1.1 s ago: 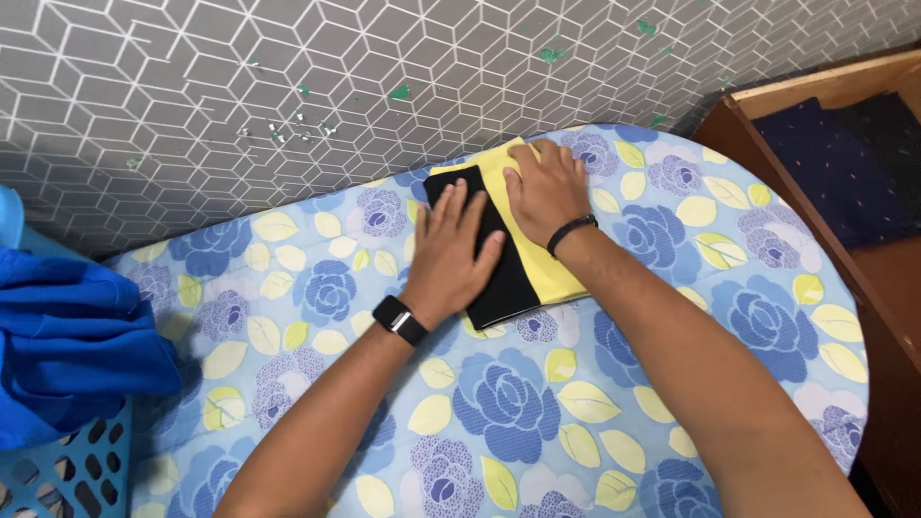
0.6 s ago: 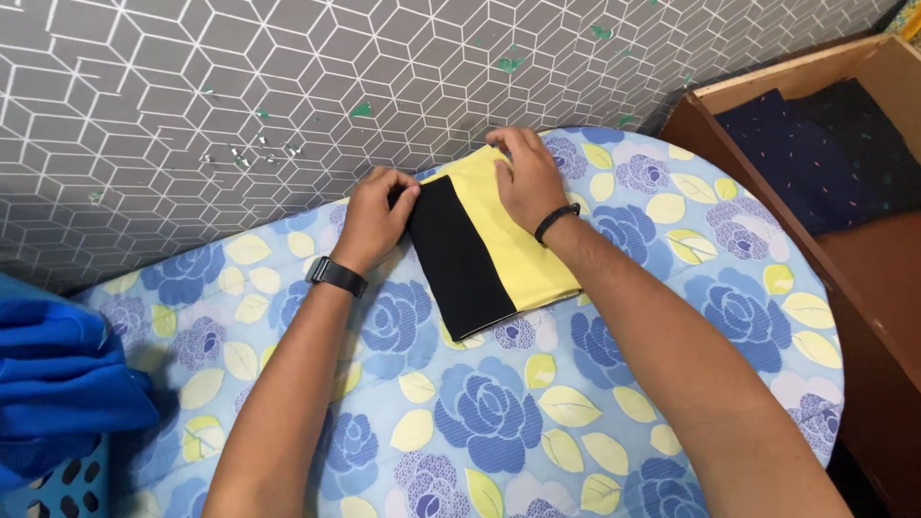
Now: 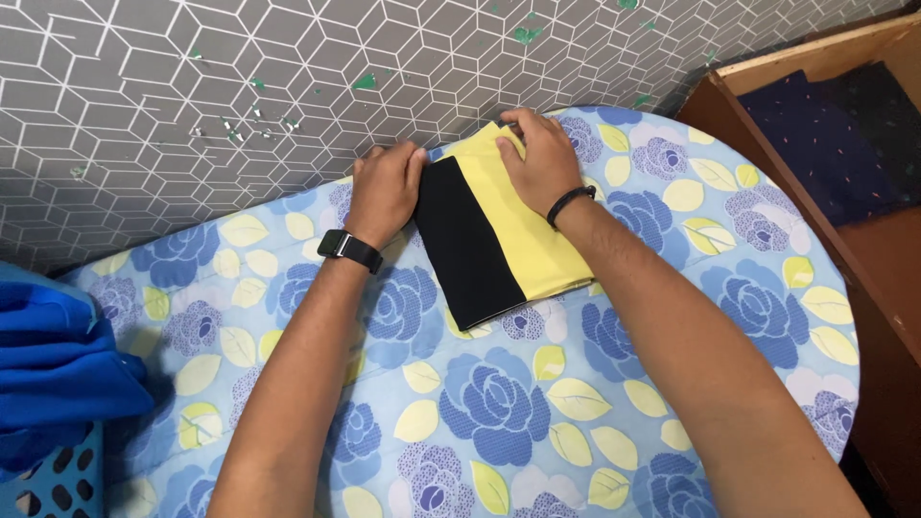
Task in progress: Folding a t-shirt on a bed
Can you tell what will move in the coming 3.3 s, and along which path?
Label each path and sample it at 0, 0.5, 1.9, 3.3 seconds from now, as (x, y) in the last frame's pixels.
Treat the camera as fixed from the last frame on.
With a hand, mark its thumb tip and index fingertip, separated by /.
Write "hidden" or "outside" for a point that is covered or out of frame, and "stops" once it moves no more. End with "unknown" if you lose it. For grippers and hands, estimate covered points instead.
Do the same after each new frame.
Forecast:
left hand: (424, 155)/(423, 166) (436, 155)/(443, 158) (467, 160)/(480, 148) (482, 201)/(483, 167)
right hand: (501, 140)/(501, 120) (494, 126)/(496, 127) (463, 217)/(472, 173) (495, 177)/(496, 164)

